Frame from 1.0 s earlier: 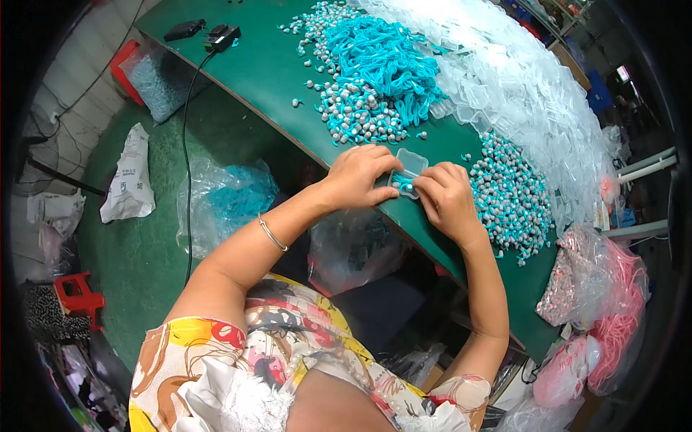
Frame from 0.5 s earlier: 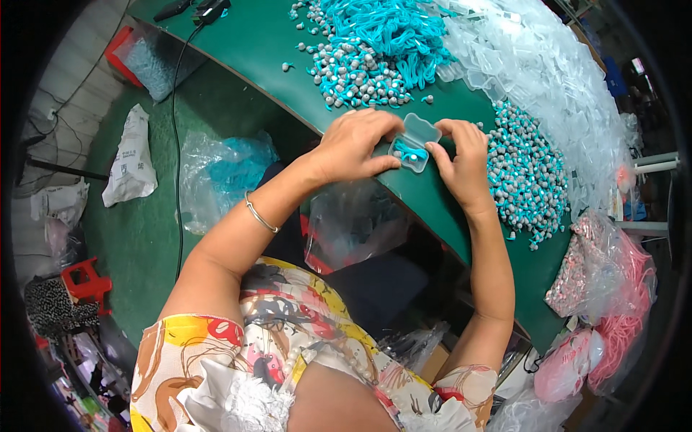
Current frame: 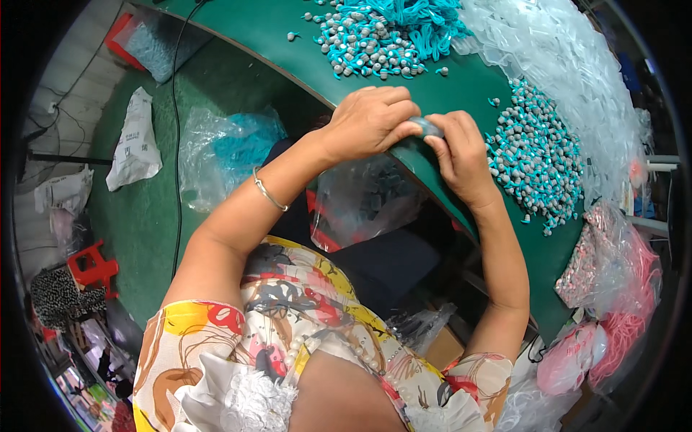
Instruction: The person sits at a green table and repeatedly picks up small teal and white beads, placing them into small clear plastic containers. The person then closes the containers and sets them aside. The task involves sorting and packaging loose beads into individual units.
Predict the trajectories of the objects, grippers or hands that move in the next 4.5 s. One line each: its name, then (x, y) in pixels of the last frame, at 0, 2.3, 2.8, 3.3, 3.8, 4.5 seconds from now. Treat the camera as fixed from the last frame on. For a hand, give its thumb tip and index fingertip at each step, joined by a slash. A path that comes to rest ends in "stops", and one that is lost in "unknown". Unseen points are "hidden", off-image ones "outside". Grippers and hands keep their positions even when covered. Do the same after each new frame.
bunch of clear plastic containers: hidden hidden hidden hidden (575, 125) (519, 77)
left hand: (417, 131)/(413, 114) (442, 145)/(442, 139) (443, 147)/(443, 139) (437, 149)/(438, 140) (432, 154)/(435, 146) (439, 159)/(443, 148)

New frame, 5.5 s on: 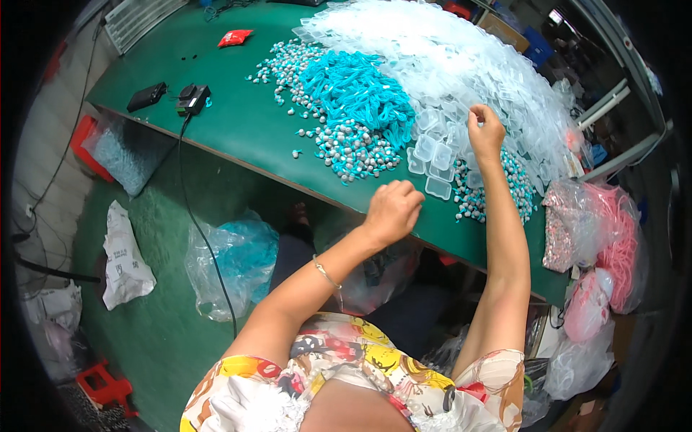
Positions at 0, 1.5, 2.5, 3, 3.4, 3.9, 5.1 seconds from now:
clear plastic hinged container: (439, 181) (439, 181) (439, 181) (439, 181) (439, 181) hidden (462, 185)
coiled teal cord: hidden hidden hidden (412, 148) (408, 212) (408, 217) hidden
teal and white bead: hidden (430, 221) (412, 219) (413, 221) hidden hidden hidden
left hand: (416, 206)/(418, 200) (409, 217)/(408, 211) (405, 227)/(408, 202) (404, 228)/(407, 203) (402, 229)/(403, 204) (401, 229)/(402, 204) (385, 196)/(388, 189)
right hand: (470, 114)/(471, 110) (434, 222)/(437, 216) (413, 159)/(413, 157) (419, 159)/(418, 153) (421, 214)/(421, 211) (423, 203)/(421, 191) (455, 186)/(455, 184)

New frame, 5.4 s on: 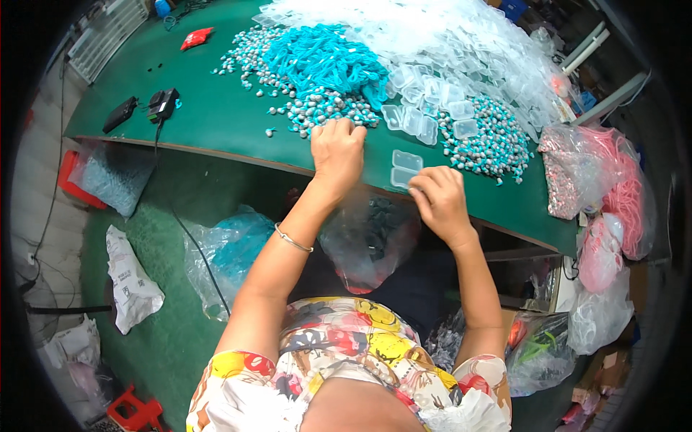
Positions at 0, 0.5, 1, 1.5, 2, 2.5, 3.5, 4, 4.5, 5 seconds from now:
clear plastic hinged container: (394, 117) (394, 117) (394, 117) (394, 117) (394, 117) (394, 117) (394, 117) (394, 117) (402, 118) (395, 163)
coiled teal cord: hidden hidden hidden hidden (379, 100) (400, 171) (401, 178) hidden hidden hidden
left hand: (358, 139)/(359, 137) (382, 164)/(385, 158) (392, 180)/(392, 174) (392, 191)/(395, 168) (395, 191)/(393, 168) (394, 191)/(390, 167) (396, 189)/(397, 151) (394, 179)/(384, 177) (374, 171)/(372, 163) (359, 157)/(360, 154)
right hand: (417, 187)/(419, 181) (444, 152)/(449, 147) (412, 184)/(407, 179) (411, 136)/(406, 132) (381, 106)/(384, 102) (418, 175)/(419, 172) (417, 168)/(421, 156) (399, 179)/(400, 176) (403, 134)/(406, 127) (444, 170)/(446, 163)

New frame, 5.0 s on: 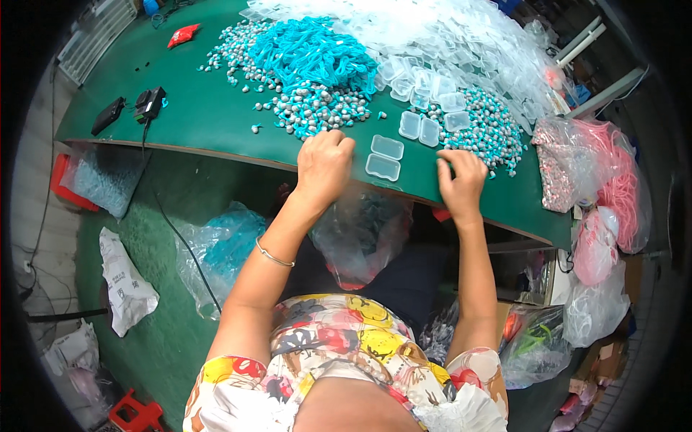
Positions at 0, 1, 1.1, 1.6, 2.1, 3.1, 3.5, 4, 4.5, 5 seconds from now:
clear plastic hinged container: (385, 158) (386, 156) (386, 156) (390, 160) (390, 161) (392, 162) (390, 168) (396, 198) hidden hidden
clear plastic hinged container: hidden hidden hidden hidden hidden hidden hidden hidden (403, 136) (424, 123)
clear plastic hinged container: (419, 129) (419, 129) (419, 129) (419, 129) (419, 129) (419, 129) (419, 129) (414, 127) (398, 133) (400, 151)
coiled teal cord: hidden hidden hidden hidden (393, 96) (390, 168) (390, 168) hidden hidden hidden
left hand: (348, 152)/(349, 149) (377, 165)/(377, 157) (377, 164)/(378, 157) (380, 181)/(381, 155) (383, 183)/(382, 157) (381, 181)/(379, 152) (383, 177)/(381, 154) (393, 203)/(383, 195) (389, 140)/(384, 115) (393, 145)/(388, 130)
right hand: (435, 164)/(437, 157) (392, 168)/(390, 165) (390, 167)/(389, 164) (386, 98)/(390, 91) (402, 102)/(403, 98) (402, 154)/(405, 143) (393, 180)/(397, 162) (409, 140)/(415, 113) (395, 151)/(402, 113) (418, 137)/(429, 110)

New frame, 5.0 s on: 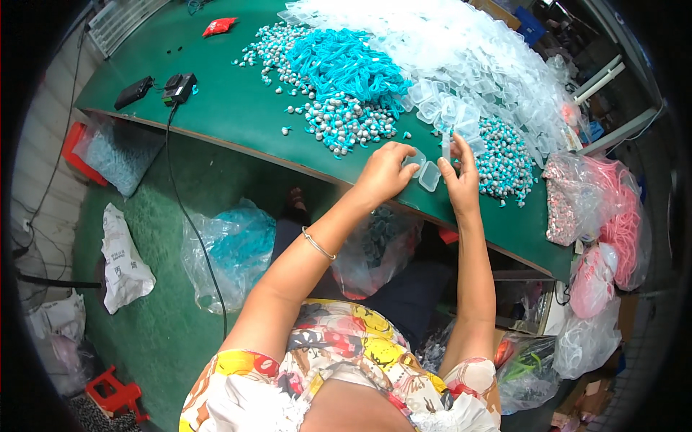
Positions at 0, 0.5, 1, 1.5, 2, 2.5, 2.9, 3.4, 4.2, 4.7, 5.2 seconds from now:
clear plastic hinged container: (447, 147) (452, 190) (430, 183) (430, 183) (435, 182) (433, 184) (429, 194) (436, 186) stops
clear plastic hinged container: (422, 171) (403, 154) stops
coiled teal cord: hidden hidden hidden hidden hidden hidden (396, 112) (421, 132) (429, 179) (428, 184) (428, 186)
left hand: (414, 164)/(411, 150) (406, 138)/(407, 137) (369, 158)/(373, 156) (374, 165)/(379, 157) (417, 186)/(419, 180) (417, 198)/(424, 179) (417, 199)/(422, 186) (417, 200)/(425, 184) (429, 177)/(428, 174) (420, 186)/(425, 162) (415, 195)/(423, 173)
right hand: (439, 160)/(453, 135) (455, 185)/(466, 168) (447, 159)/(453, 160) (449, 158)/(450, 148) (427, 196)/(433, 190) (437, 192)/(439, 187) (398, 125)/(402, 121) (430, 143)/(429, 136) (444, 194)/(446, 183) (440, 191)/(442, 184) (438, 195)/(439, 189)

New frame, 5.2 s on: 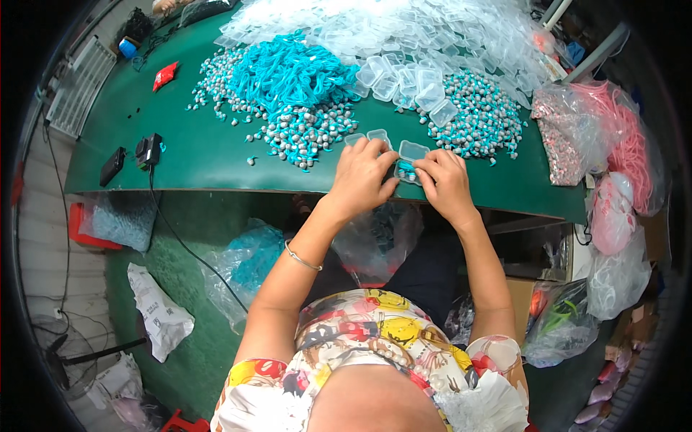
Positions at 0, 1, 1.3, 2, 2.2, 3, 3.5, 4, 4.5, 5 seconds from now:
clear plastic hinged container: (411, 163) (411, 162) (413, 161) (410, 170) (408, 172) (399, 200) (401, 223) hidden hidden hidden
clear plastic hinged container: (367, 141) (367, 141) (367, 141) (367, 141) (367, 141) (367, 141) (366, 147) (387, 151) stops
left hand: (395, 180)/(396, 156) (395, 179)/(396, 175) (398, 176)/(397, 174) (395, 181)/(397, 174) (393, 183)/(395, 174) (391, 207)/(390, 189) (398, 232)/(388, 223) (349, 133)/(347, 130) (356, 144)/(354, 145) (369, 161)/(370, 159)
right hand: (419, 172)/(418, 167) (419, 171)/(418, 167) (420, 170)/(419, 166) (421, 171)/(423, 161) (419, 182)/(419, 166) (403, 207)/(407, 191) (372, 163)/(372, 147) (380, 164)/(383, 154) (403, 112)/(402, 106) (405, 120)/(402, 113)

